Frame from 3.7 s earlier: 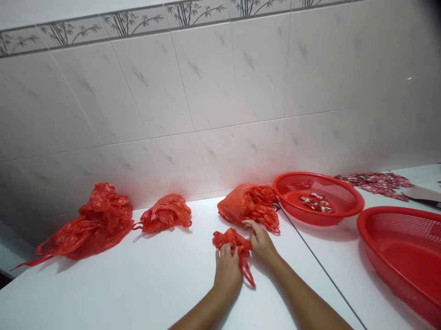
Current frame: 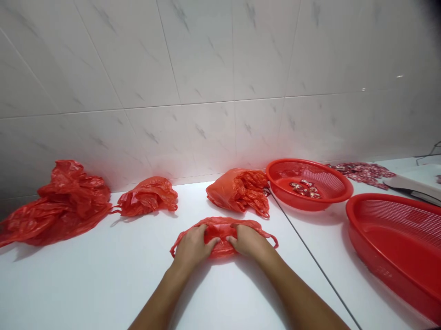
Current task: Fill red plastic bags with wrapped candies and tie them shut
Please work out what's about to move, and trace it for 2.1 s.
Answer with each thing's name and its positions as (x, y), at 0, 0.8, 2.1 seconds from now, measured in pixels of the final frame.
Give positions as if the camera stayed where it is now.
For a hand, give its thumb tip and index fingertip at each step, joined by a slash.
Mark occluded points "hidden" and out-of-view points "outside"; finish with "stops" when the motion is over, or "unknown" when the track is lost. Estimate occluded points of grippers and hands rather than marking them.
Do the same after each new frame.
left hand: (214, 237)/(209, 239) (225, 248)/(226, 237) (224, 239)/(223, 223)
right hand: (227, 238)/(229, 234) (243, 249)/(238, 227) (238, 248)/(233, 237)

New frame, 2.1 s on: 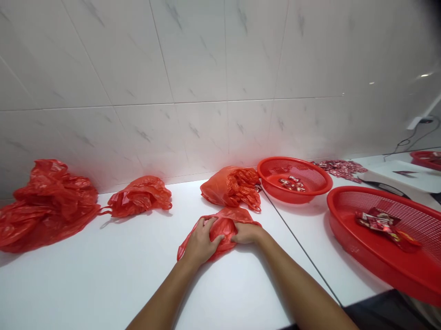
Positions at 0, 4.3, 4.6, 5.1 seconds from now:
small red plastic bag: (222, 231) (230, 247) (225, 241) (216, 239)
handful of wrapped candies: (382, 225) (357, 183) (267, 203) (235, 224)
left hand: (220, 234)/(218, 219) (221, 263)/(221, 231) (219, 256)/(218, 227) (216, 251)/(214, 227)
right hand: (233, 242)/(228, 232) (340, 172)/(349, 179) (252, 214)/(257, 204) (227, 230)/(227, 224)

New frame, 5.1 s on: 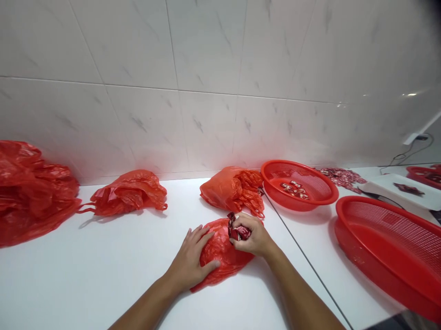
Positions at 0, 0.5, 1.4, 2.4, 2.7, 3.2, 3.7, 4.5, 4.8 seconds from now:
small red plastic bag: (222, 251) (224, 251) (228, 250) (229, 249) (237, 244) (235, 248) (235, 248) (233, 239) (235, 236)
handful of wrapped candies: (238, 230) (236, 231) (234, 234) (231, 233) (225, 240) (224, 238) (226, 235) (226, 241) (225, 238)
left hand: (217, 262)/(215, 233) (216, 256)/(215, 231) (214, 250)/(214, 225) (214, 248)/(214, 225) (214, 250)/(222, 242) (206, 249)/(215, 243) (200, 247)/(205, 243) (217, 254)/(219, 251) (216, 252)/(218, 248)
right hand: (232, 240)/(234, 233) (229, 236)/(234, 227) (230, 234)/(229, 226) (238, 221)/(238, 210) (223, 235)/(221, 224) (230, 226)/(223, 222) unknown

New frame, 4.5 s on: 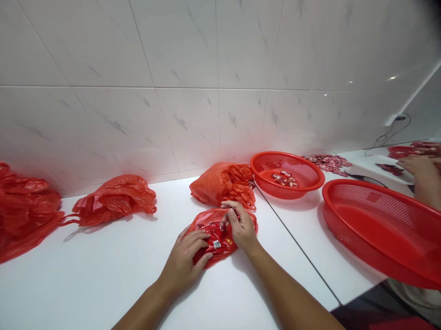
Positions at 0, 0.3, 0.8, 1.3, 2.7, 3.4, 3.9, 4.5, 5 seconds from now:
small red plastic bag: (217, 237) (220, 233) (216, 230) (211, 233) (219, 196) (222, 199) (229, 202) (224, 206) (220, 202)
handful of wrapped candies: (216, 238) (216, 235) (215, 228) (213, 231) hidden hidden hidden hidden hidden
left hand: (208, 252)/(210, 249) (207, 250)/(209, 247) (189, 230)/(184, 218) (182, 227)/(182, 226) unknown
right hand: (229, 210)/(222, 206) (215, 230)/(217, 212) (241, 228)/(247, 205) (254, 216)/(254, 218) (232, 161)/(231, 147) (189, 202)/(194, 216) (205, 175)/(204, 198) (216, 199)/(210, 194) (216, 194)/(213, 196)

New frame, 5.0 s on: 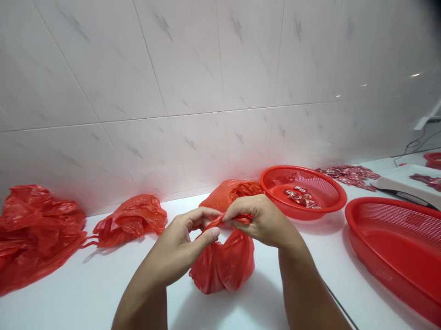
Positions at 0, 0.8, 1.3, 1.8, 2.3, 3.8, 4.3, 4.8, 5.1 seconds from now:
small red plastic bag: (223, 258) (223, 256) (218, 238) (224, 244) (218, 257) hidden hidden hidden hidden
left hand: (219, 225)/(224, 216) (214, 220)/(220, 217) (185, 212)/(186, 215) (197, 210)/(198, 214) (218, 214)/(218, 198) unknown
right hand: (224, 225)/(221, 227) (226, 220)/(208, 225) (248, 204)/(244, 209) (251, 204)/(258, 217) (220, 205)/(227, 220) (208, 233)/(211, 248) (212, 230)/(212, 245) (211, 230)/(213, 245) (214, 225)/(214, 239)

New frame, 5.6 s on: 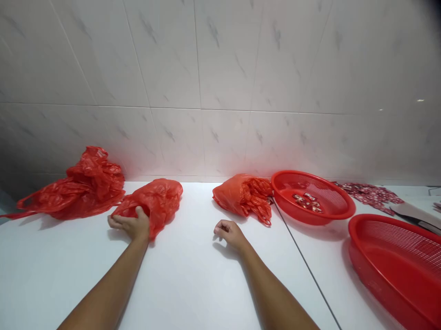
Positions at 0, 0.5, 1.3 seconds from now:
crumpled red plastic bag: (152, 204) (124, 196) (150, 220)
left hand: (145, 208)/(118, 210) (163, 207)/(155, 198) (193, 216)/(193, 214)
right hand: (213, 231)/(216, 234) (218, 229)/(221, 232) (236, 212)/(236, 218)

